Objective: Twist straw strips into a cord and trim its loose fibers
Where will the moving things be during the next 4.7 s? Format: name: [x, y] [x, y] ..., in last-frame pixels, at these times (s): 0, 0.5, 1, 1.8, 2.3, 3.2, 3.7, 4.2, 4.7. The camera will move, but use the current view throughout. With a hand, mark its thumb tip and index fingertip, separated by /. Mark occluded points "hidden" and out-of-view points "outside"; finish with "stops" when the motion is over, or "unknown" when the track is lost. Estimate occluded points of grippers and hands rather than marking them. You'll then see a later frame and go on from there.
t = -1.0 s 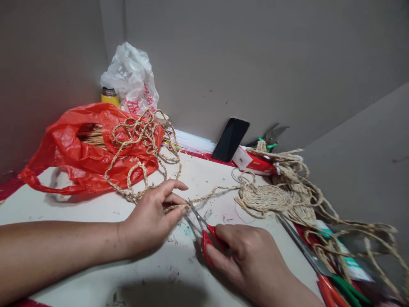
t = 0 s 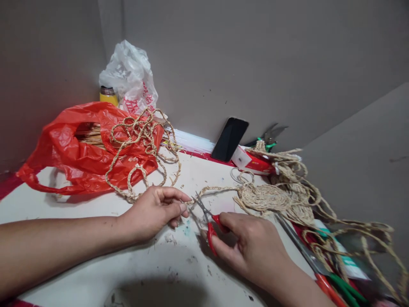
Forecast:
small red-handled scissors: [209, 222] [207, 230] [207, 229] [204, 231] [206, 231] [239, 199] [234, 192] [293, 178] [245, 178]
long twisted straw cord: [187, 203] [186, 212] [185, 211] [186, 214] [187, 213] [187, 207] [196, 214] [200, 220] [191, 221]
left hand: [191, 207]/[190, 205] [188, 206]/[186, 208] [189, 204]/[186, 207] [188, 209]/[186, 213] [188, 207]/[186, 213] [188, 201]/[180, 206] [187, 219]/[188, 227] [180, 236]/[180, 243] [208, 236]/[192, 227]
right hand: [212, 232]/[228, 243] [212, 241]/[227, 251] [212, 238]/[226, 249] [210, 240]/[225, 251] [210, 238]/[225, 251] [230, 200]/[238, 219] [228, 195]/[211, 191] [283, 176]/[251, 174] [233, 175]/[213, 172]

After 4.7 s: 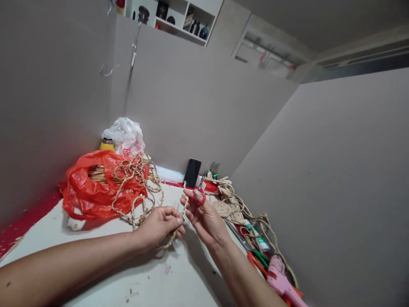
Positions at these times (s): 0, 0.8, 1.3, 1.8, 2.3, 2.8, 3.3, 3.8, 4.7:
small red-handled scissors: [199, 194] [195, 200] [202, 204] [202, 202] [183, 225] stops
long twisted straw cord: [180, 218] [178, 228] [186, 228] [180, 219] [170, 216] [169, 216] [169, 216] [170, 214] [171, 213]
left hand: [188, 219]/[180, 224] [189, 228]/[186, 230] [192, 233]/[187, 236] [181, 221]/[181, 223] [174, 215]/[173, 211] stops
right hand: [194, 192]/[187, 193] [191, 199]/[185, 201] [198, 200]/[190, 202] [196, 199]/[190, 205] [186, 230]/[191, 230] [186, 228]/[191, 231] [186, 228]/[192, 230] [187, 227]/[194, 232] [188, 229]/[197, 232]

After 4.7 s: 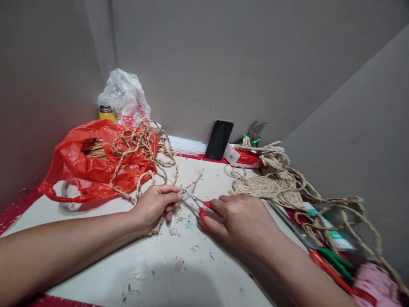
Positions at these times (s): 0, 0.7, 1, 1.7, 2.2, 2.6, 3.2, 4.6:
small red-handled scissors: [201, 206] [204, 209] [212, 197] [224, 183] [250, 174] [269, 168] [267, 168] [196, 205]
long twisted straw cord: [180, 194] [180, 194] [181, 190] [194, 201] [197, 204] [194, 203] [204, 215] [180, 188]
left hand: [185, 196]/[184, 194] [182, 197]/[182, 195] [182, 194]/[183, 192] [194, 205]/[196, 204] [197, 211]/[192, 211] [194, 213]/[192, 213] [201, 221]/[204, 223] [182, 186]/[182, 186]
right hand: [206, 214]/[219, 218] [210, 213]/[221, 223] [212, 206]/[228, 222] [212, 186]/[212, 198] [234, 174]/[237, 182] [252, 166]/[254, 172] [253, 165]/[254, 174] [199, 211]/[209, 217]

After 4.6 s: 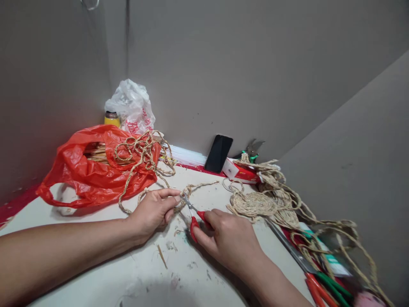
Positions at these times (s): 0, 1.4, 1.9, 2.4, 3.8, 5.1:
small red-handled scissors: [194, 217] [194, 219] [213, 207] [213, 202] outside [217, 180]
long twisted straw cord: [180, 199] [181, 200] [182, 200] [191, 220] [181, 216] [193, 215]
left hand: [183, 197]/[182, 197] [184, 200]/[182, 203] [185, 200]/[185, 202] [190, 230]/[200, 205] [126, 160]/[133, 159] [195, 223]/[196, 216]
right hand: [197, 225]/[207, 231] [197, 227]/[209, 237] [203, 210]/[212, 232] [205, 209]/[207, 213] [363, 177]/[379, 184] [212, 188]/[221, 199]

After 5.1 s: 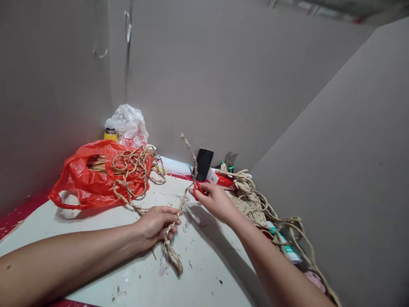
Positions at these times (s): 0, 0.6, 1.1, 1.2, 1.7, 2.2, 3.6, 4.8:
small red-handled scissors: [197, 186] [196, 232] [194, 229] [193, 230] [194, 231] [195, 229] [200, 205] [216, 197]
long twisted straw cord: [178, 215] [179, 221] [178, 221] [178, 220] [177, 221] [177, 219] [183, 225] [185, 224]
left hand: [179, 221]/[181, 216] [184, 220]/[184, 218] [184, 219]/[182, 217] [185, 220]/[182, 217] [184, 219]/[182, 217] [184, 218]/[183, 215] [190, 226]/[188, 227] [188, 228]/[186, 225]
right hand: [193, 193]/[200, 201] [201, 241]/[208, 240] [196, 235]/[205, 239] [196, 236]/[205, 241] [197, 235]/[207, 245] [198, 233]/[208, 245] [192, 204]/[196, 215] [207, 197]/[210, 205]

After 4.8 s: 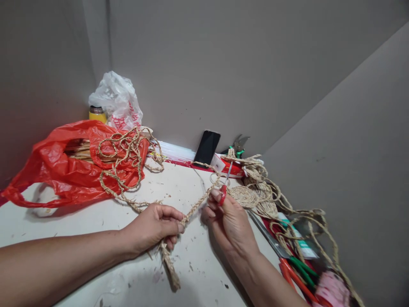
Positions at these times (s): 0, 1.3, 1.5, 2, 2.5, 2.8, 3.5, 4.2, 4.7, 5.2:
small red-handled scissors: [224, 189] [192, 208] [195, 205] [195, 205] [193, 214] [192, 216] [193, 220] [192, 222] [192, 217] [209, 196]
long twisted straw cord: [183, 223] [176, 220] [173, 222] [176, 219] [168, 215] [168, 214] [166, 213] [163, 214] [164, 212] [180, 214]
left hand: [188, 229]/[185, 223] [183, 209]/[180, 219] [173, 197]/[171, 206] [184, 214]/[182, 215] [178, 206]/[176, 204] [177, 205]/[177, 205] [176, 204]/[176, 206] [174, 206]/[173, 206] [173, 205]/[173, 204] [186, 216]/[183, 211]
right hand: [212, 190]/[215, 199] [186, 214]/[187, 221] [187, 211]/[189, 220] [187, 209]/[189, 217] [199, 224]/[209, 230] [197, 227]/[208, 231] [198, 229]/[210, 234] [198, 229]/[211, 239] [198, 224]/[210, 236] [201, 199]/[194, 209]

